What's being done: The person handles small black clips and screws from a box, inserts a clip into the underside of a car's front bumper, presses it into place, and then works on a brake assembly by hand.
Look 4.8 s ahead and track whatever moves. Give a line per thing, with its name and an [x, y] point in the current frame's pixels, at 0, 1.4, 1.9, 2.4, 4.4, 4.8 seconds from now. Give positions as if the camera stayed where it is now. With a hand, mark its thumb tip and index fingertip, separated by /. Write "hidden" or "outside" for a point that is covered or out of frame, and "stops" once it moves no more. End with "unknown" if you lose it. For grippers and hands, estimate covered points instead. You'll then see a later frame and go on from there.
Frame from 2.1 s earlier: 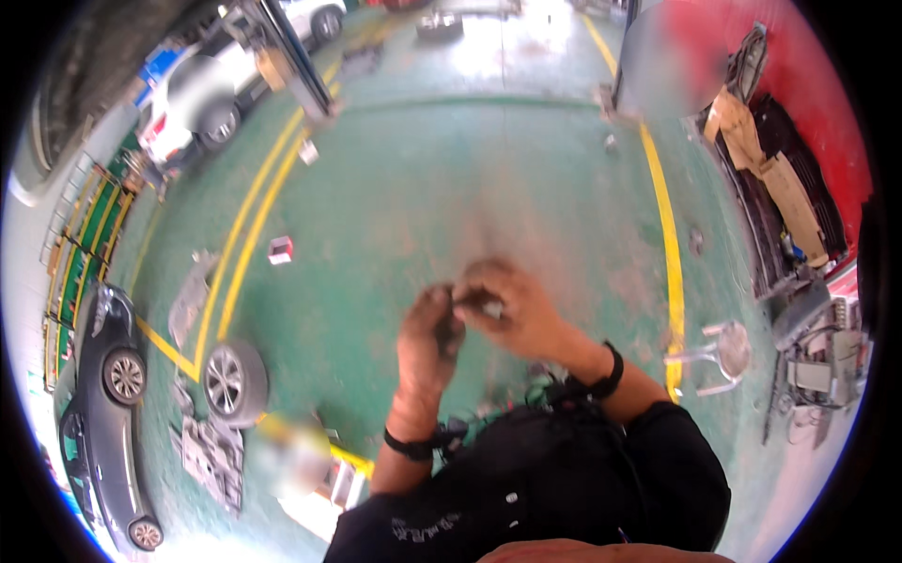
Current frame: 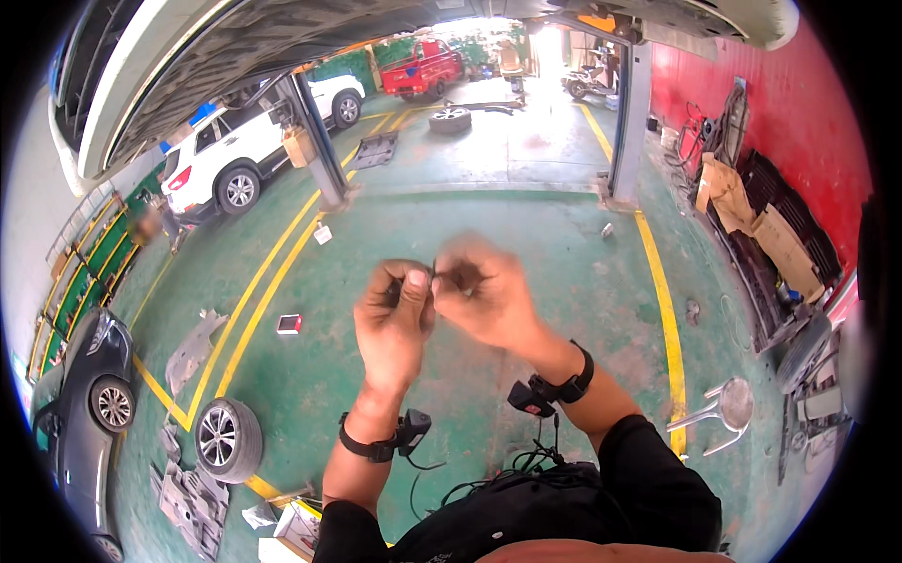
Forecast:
handful of small black clips and screws: hidden [261, 7] [268, 17] [281, 25] [297, 33] [296, 31]
small black fastener: [431, 274] hidden outside outside hidden hidden
left hand: [419, 268]/[427, 276] outside outside outside/[333, 6] outside/[345, 11] outside/[343, 5]
right hand: [436, 278]/[444, 268] outside outside outside outside outside

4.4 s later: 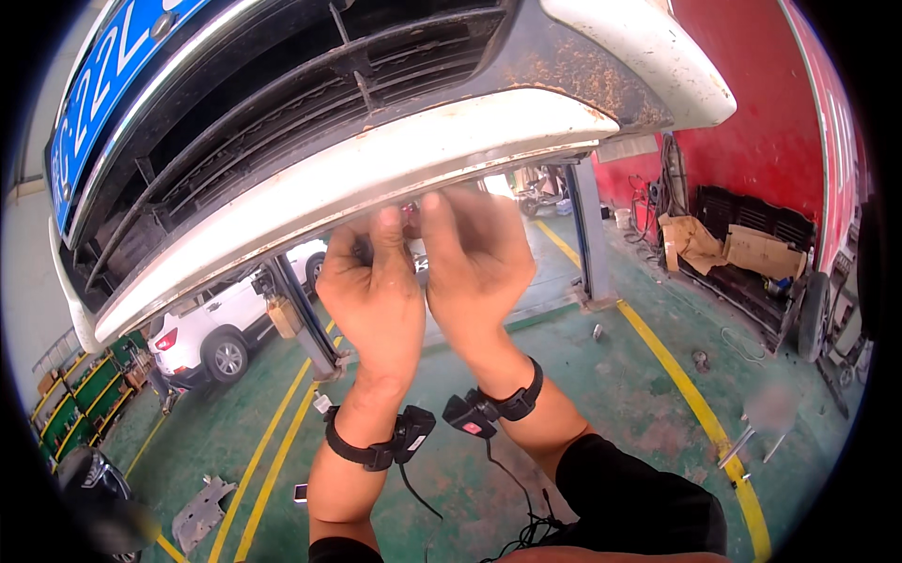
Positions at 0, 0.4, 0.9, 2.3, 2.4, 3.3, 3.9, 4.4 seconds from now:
handful of small black clips and screws: [362, 251] [362, 249] [368, 245] [353, 222] [354, 224] [354, 238] [361, 227] [355, 226]
left hand: [387, 210]/[401, 227] [387, 208]/[398, 221] [397, 205]/[394, 227] [389, 182]/[377, 224] [391, 183]/[374, 217] [385, 190]/[376, 229] [400, 178]/[391, 216] [401, 174]/[379, 215]
right hand: [433, 203]/[445, 201] [421, 200]/[451, 192] [422, 202]/[451, 198] [439, 172]/[425, 191] [433, 178]/[425, 189] [426, 169]/[442, 201] [411, 204]/[432, 198] [426, 183]/[422, 191]

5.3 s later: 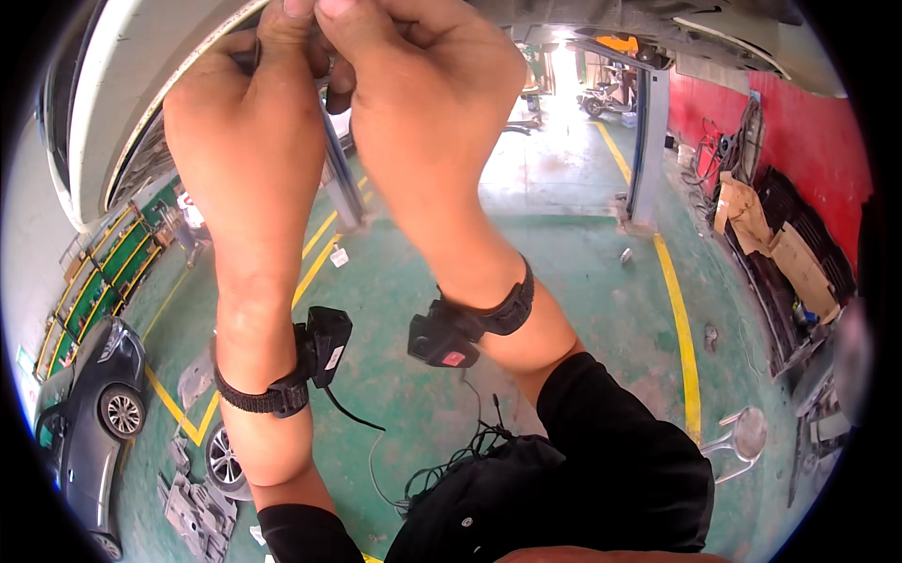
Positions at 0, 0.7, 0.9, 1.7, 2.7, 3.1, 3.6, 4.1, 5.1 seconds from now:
handful of small black clips and screws: hidden hidden hidden hidden [297, 107] [393, 365] [436, 444] [406, 488] [325, 401]
left hand: [298, 0]/[297, 58] outside/[316, 57] outside/[331, 43] outside/[313, 74] [348, 52]/[348, 134] [396, 317]/[425, 349] [429, 411]/[459, 426] [402, 463]/[418, 472] [329, 388]/[341, 399]
right hand: outside/[349, 17] outside/[368, 50] outside/[337, 53] [328, 20]/[354, 65] [343, 5]/[380, 65] [409, 363]/[411, 332] [441, 439]/[437, 427] [419, 468]/[416, 460] [354, 404]/[354, 395]

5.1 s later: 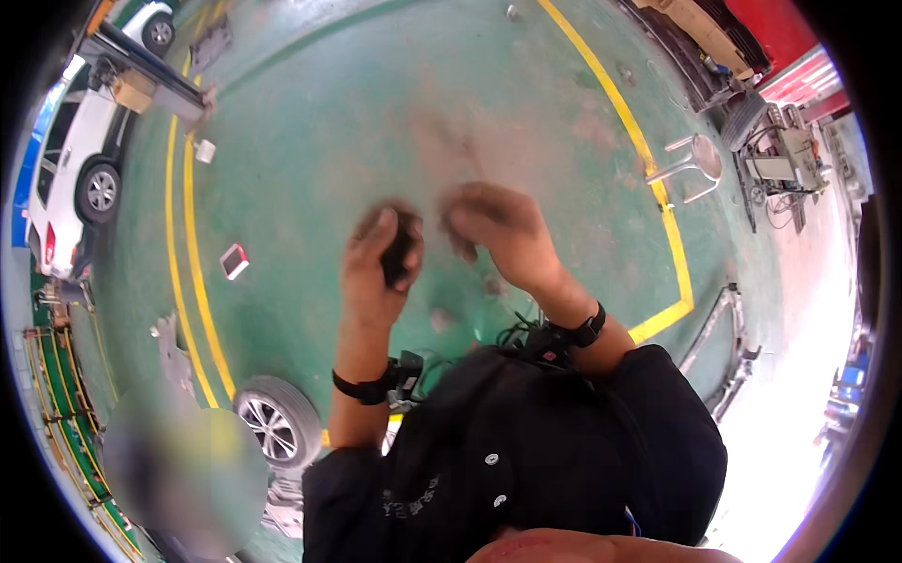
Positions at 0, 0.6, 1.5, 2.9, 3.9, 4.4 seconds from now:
handful of small black clips and screws: [397, 251] [417, 251] [399, 264] [399, 280] hidden hidden
small black fastener: hidden [471, 213] [416, 230] hidden hidden hidden
left hand: [392, 227]/[414, 231] [369, 215]/[415, 188] [375, 241]/[407, 217] [418, 274]/[421, 263] unknown
right hand: [459, 215]/[442, 206] [477, 221]/[469, 198] [428, 247]/[419, 228] [446, 282]/[442, 270] unknown

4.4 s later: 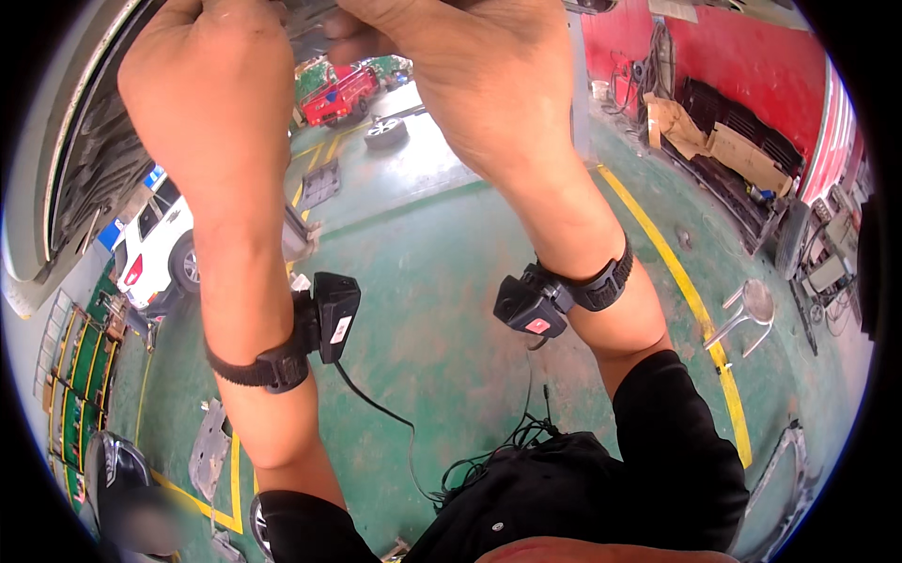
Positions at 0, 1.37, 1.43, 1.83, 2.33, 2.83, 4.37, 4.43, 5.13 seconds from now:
handful of small black clips and screws: hidden hidden hidden hidden hidden hidden [377, 458] [381, 478] [317, 534]
left hand: outside outside outside outside outside outside [374, 456]/[391, 450] [357, 465]/[376, 456] [299, 534]/[299, 511]
right hand: outside outside outside outside outside outside [378, 440]/[382, 437] [380, 455]/[381, 449] [336, 549]/[316, 542]

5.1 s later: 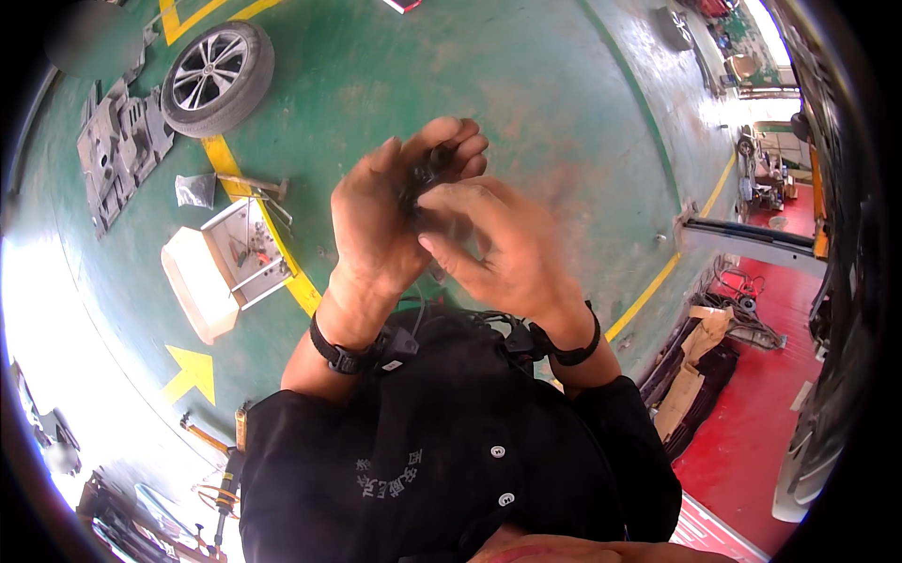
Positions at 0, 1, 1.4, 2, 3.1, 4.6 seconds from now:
handful of small black clips and screws: [424, 176] [407, 164] [400, 159] [660, 113] hidden hidden
small black fastener: hidden [419, 160] [451, 163] [682, 159] hidden hidden
left hand: [387, 141]/[455, 126] [404, 151]/[411, 147] [437, 165]/[436, 160] [682, 143]/[666, 140] unknown
right hand: [438, 234]/[436, 198] [430, 181]/[442, 147] [446, 176]/[461, 159] [679, 172]/[689, 167] unknown

